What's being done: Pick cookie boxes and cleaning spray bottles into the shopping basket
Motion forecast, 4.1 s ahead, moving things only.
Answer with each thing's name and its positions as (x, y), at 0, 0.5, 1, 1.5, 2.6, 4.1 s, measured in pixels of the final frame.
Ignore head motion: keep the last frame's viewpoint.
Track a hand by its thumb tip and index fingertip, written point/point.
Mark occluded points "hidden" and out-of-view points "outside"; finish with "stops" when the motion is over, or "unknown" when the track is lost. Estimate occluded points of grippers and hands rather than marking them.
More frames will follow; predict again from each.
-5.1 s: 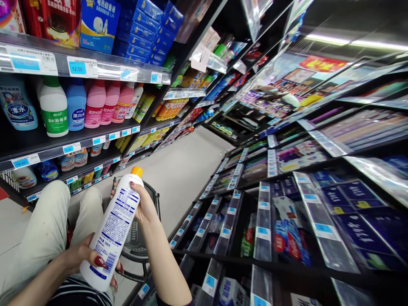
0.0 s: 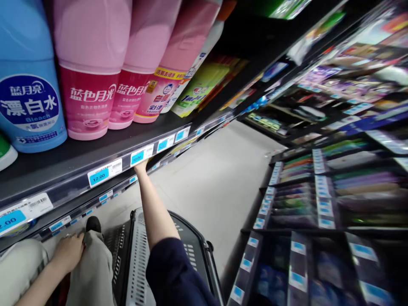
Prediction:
left hand: (81, 242)/(84, 236) outside unknown

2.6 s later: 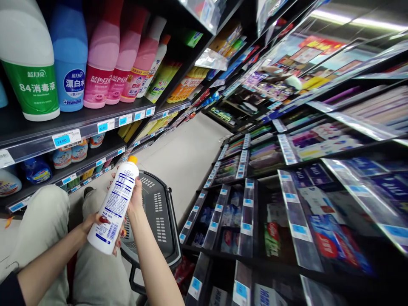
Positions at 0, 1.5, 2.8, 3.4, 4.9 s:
white cleaner bottle with orange cap: (115, 205) (129, 225) (121, 216) (118, 212) (114, 220)
left hand: (106, 222)/(122, 225) (114, 243)/(134, 240) (110, 242)/(122, 240) (113, 240)/(119, 228) (99, 238)/(112, 242)
right hand: (135, 176)/(119, 171) (152, 191)/(138, 184) (141, 200)/(129, 181) (113, 197)/(125, 191) (133, 200)/(133, 183)

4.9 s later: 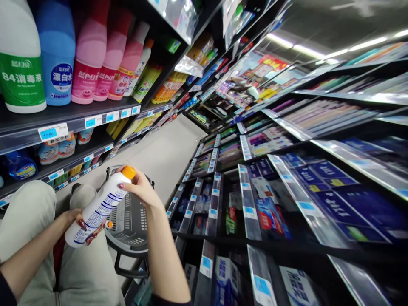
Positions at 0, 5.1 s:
left hand: (87, 225)/(99, 228) (110, 255)/(104, 235)
right hand: (117, 186)/(118, 173) (120, 220)/(117, 209)

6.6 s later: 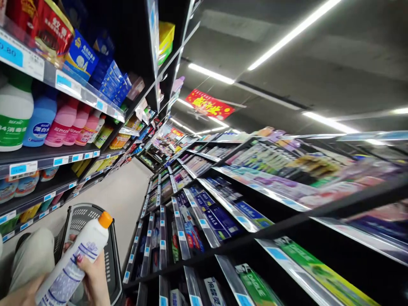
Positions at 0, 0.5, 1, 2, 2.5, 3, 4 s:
white cleaner bottle with orange cap: (75, 263) (100, 247) (112, 239) (74, 233) (73, 238) stops

